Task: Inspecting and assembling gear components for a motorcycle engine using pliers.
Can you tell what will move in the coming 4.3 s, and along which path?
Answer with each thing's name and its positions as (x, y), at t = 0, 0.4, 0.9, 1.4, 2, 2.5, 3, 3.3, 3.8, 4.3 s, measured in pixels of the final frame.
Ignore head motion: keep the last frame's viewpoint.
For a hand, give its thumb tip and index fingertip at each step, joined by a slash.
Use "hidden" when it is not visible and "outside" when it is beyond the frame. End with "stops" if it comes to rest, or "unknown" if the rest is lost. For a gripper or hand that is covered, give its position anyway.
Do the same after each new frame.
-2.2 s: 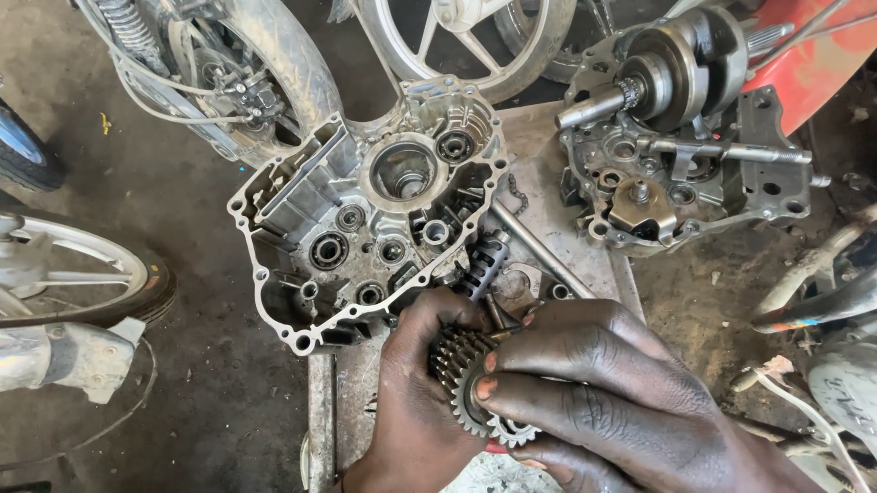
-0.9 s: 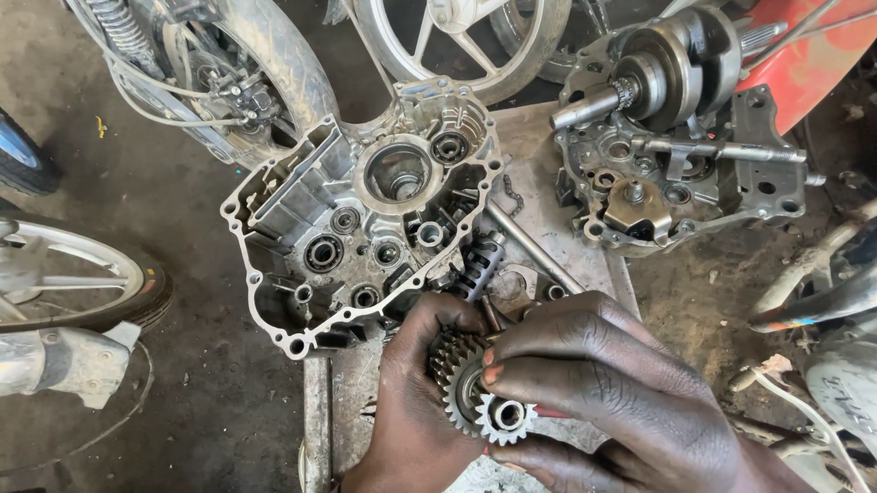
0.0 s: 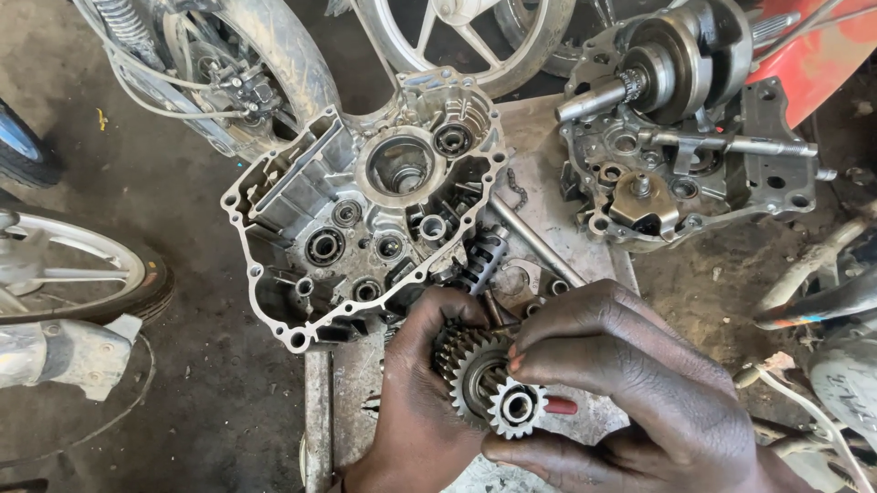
steel transmission shaft with stacked gears: (478, 373) (478, 371) (481, 370) (486, 366) (477, 335) (479, 333) (434, 313) (445, 320) stops
small steel spur gear: (517, 407) (517, 405) (511, 397) (513, 378) (512, 320) (516, 312) (457, 285) (470, 292) stops
left hand: (537, 386)/(485, 336) (546, 392)/(487, 334) (553, 415)/(492, 335) (525, 404)/(488, 321) (484, 351)/(458, 306) (490, 364)/(467, 321) (455, 339)/(450, 311) (464, 350)/(454, 317) stops
right hand: (487, 453)/(516, 367) (470, 441)/(518, 363) (478, 442)/(505, 363) (528, 435)/(528, 341) (544, 355)/(513, 288) (554, 314)/(522, 289) (573, 294)/(557, 299) (553, 370)/(548, 297) (499, 331)/(503, 311) (581, 286)/(563, 277)

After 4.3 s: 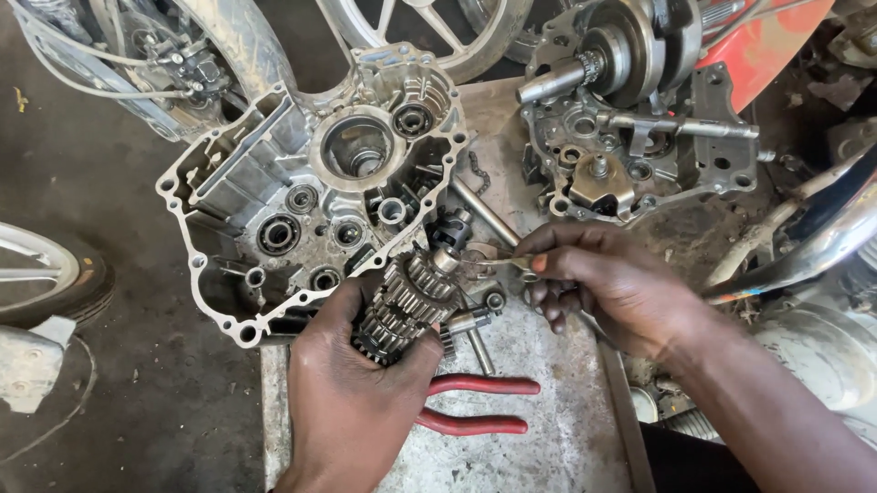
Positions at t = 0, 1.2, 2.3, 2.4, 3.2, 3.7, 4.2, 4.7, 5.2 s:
steel transmission shaft with stacked gears: (407, 304) (413, 309) (436, 330) (437, 329) (427, 336) (436, 342) (445, 352) (433, 343) (442, 344)
small steel spur gear: (432, 274) (442, 280) (474, 283) (497, 254) hidden hidden hidden hidden hidden
thin metal washer: (510, 260) hidden hidden hidden hidden (479, 270) (466, 290) (435, 322) (450, 320)
left hand: (425, 333)/(415, 311) (434, 336)/(428, 306) (472, 357)/(472, 281) (480, 357)/(476, 296) (486, 360)/(470, 315) (495, 370)/(478, 302) (502, 370)/(503, 312) (488, 368)/(494, 312) (492, 376)/(497, 313)
right hand: (541, 269)/(524, 261) (504, 313)/(523, 323) (487, 302)/(471, 265) (516, 273)/(487, 243) (484, 344)/(459, 309) (481, 276)/(467, 246) (475, 299)/(457, 267) (466, 333)/(435, 291) (472, 334)/(439, 288)

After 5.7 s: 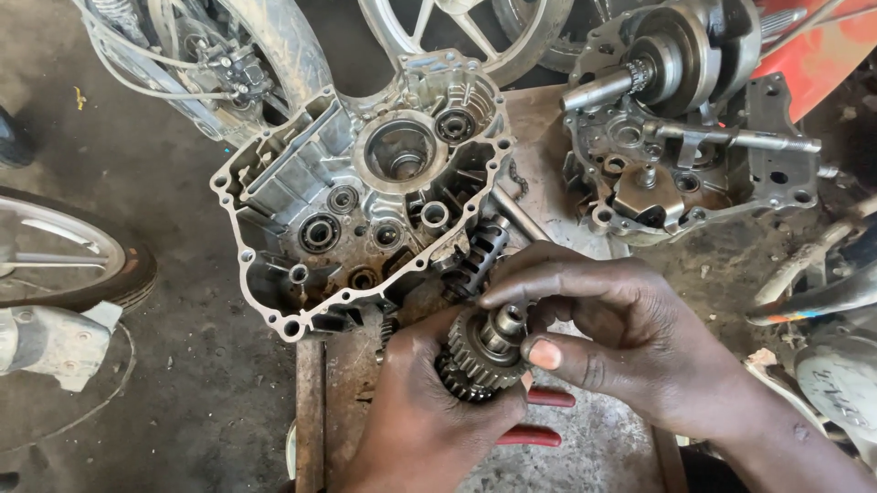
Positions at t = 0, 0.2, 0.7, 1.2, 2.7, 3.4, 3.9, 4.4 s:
left hand: (538, 384)/(544, 319) (535, 389)/(544, 321) (535, 389)/(537, 320) (542, 389)/(538, 330) (519, 392)/(517, 329) (524, 382)/(488, 333) (520, 371)/(473, 335) (528, 375)/(509, 330)
right hand: (534, 354)/(484, 305) (522, 361)/(481, 309) (526, 371)/(488, 320) (530, 380)/(494, 326) (518, 376)/(504, 328) (521, 375)/(506, 330) (518, 368)/(505, 324) (522, 365)/(503, 319)

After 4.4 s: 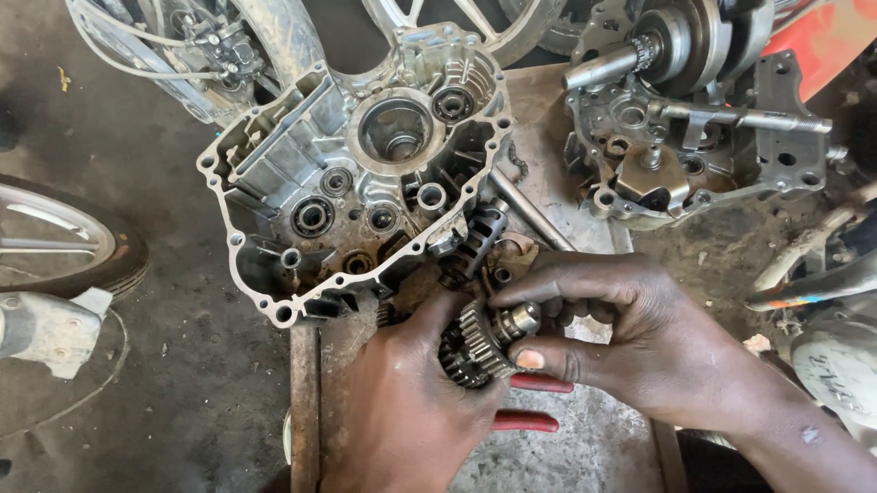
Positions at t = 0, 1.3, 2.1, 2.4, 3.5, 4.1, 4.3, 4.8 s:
steel transmission shaft with stacked gears: (481, 342) (465, 332) (475, 335) (480, 337) (486, 340) stops
small steel spur gear: hidden hidden (509, 292) (507, 307) (515, 315) (516, 320) (515, 321) (507, 328)
thin metal washer: (503, 326) (473, 314) (489, 317) hidden hidden hidden hidden hidden
left hand: (528, 362)/(509, 317) (508, 386)/(435, 297) (520, 344)/(516, 278) (515, 354)/(516, 282) (523, 375)/(537, 301) (522, 378)/(536, 320) (524, 379)/(536, 315) (535, 373)/(536, 319)
right hand: (522, 352)/(502, 305) (541, 339)/(490, 285) (535, 314)/(513, 295) (537, 315)/(506, 293) (541, 322)/(494, 308) (536, 338)/(501, 310) (534, 338)/(500, 306) (522, 365)/(493, 304)

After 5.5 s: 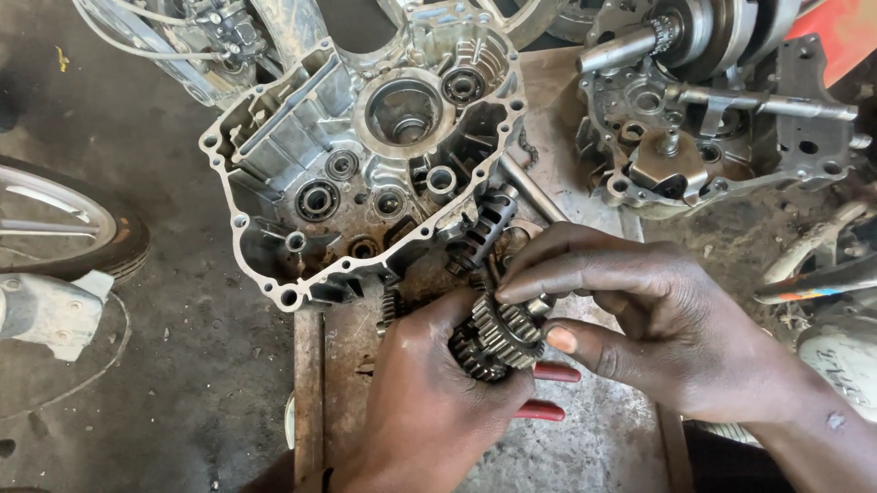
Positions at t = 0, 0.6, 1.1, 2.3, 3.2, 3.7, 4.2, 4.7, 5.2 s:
steel transmission shaft with stacked gears: (496, 334) (493, 323) (491, 312) (480, 324) (525, 294) (550, 241) (595, 238) (558, 259) (558, 265)
small steel spur gear: (521, 316) (521, 299) (519, 281) (491, 261) (545, 250) (556, 180) (612, 162) (567, 189) (574, 190)
left hand: (541, 362)/(548, 316) (545, 351)/(513, 289) (525, 352)/(491, 267) (467, 310)/(524, 320) (531, 348)/(528, 249) (574, 323)/(515, 170) (507, 280)/(511, 279) (562, 329)/(545, 283) (550, 330)/(556, 269)
right hand: (546, 338)/(499, 300) (542, 318)/(506, 277) (541, 299)/(505, 255) (543, 297)/(510, 250) (564, 228)/(511, 241) (595, 161)/(523, 187) (635, 153)/(588, 175) (630, 187)/(520, 192) (649, 178)/(517, 194)

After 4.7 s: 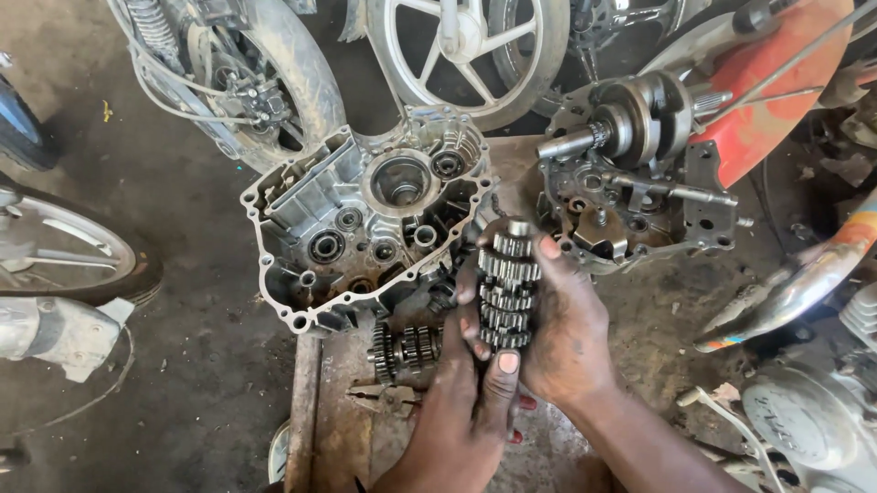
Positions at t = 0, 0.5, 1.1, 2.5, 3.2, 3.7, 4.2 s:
steel transmission shaft with stacked gears: (507, 296) (505, 300) (497, 300) (430, 297) (427, 298) (421, 293) (424, 302)
small steel spur gear: (514, 245) (517, 246) (511, 250) (444, 264) (439, 264) (431, 260) (435, 276)
thin metal washer: hidden hidden hidden (537, 322) hidden hidden (506, 307)
left hand: (510, 351)/(504, 318) (496, 346)/(513, 307) (492, 343)/(490, 287) (467, 311)/(456, 280) (461, 305)/(393, 279) (452, 300)/(444, 289) (455, 309)/(446, 284)
right hand: (546, 245)/(478, 245) (560, 240)/(475, 246) (496, 326)/(478, 235) (531, 293)/(517, 282) (540, 327)/(545, 322) (522, 358)/(515, 349) (508, 309)/(495, 300)

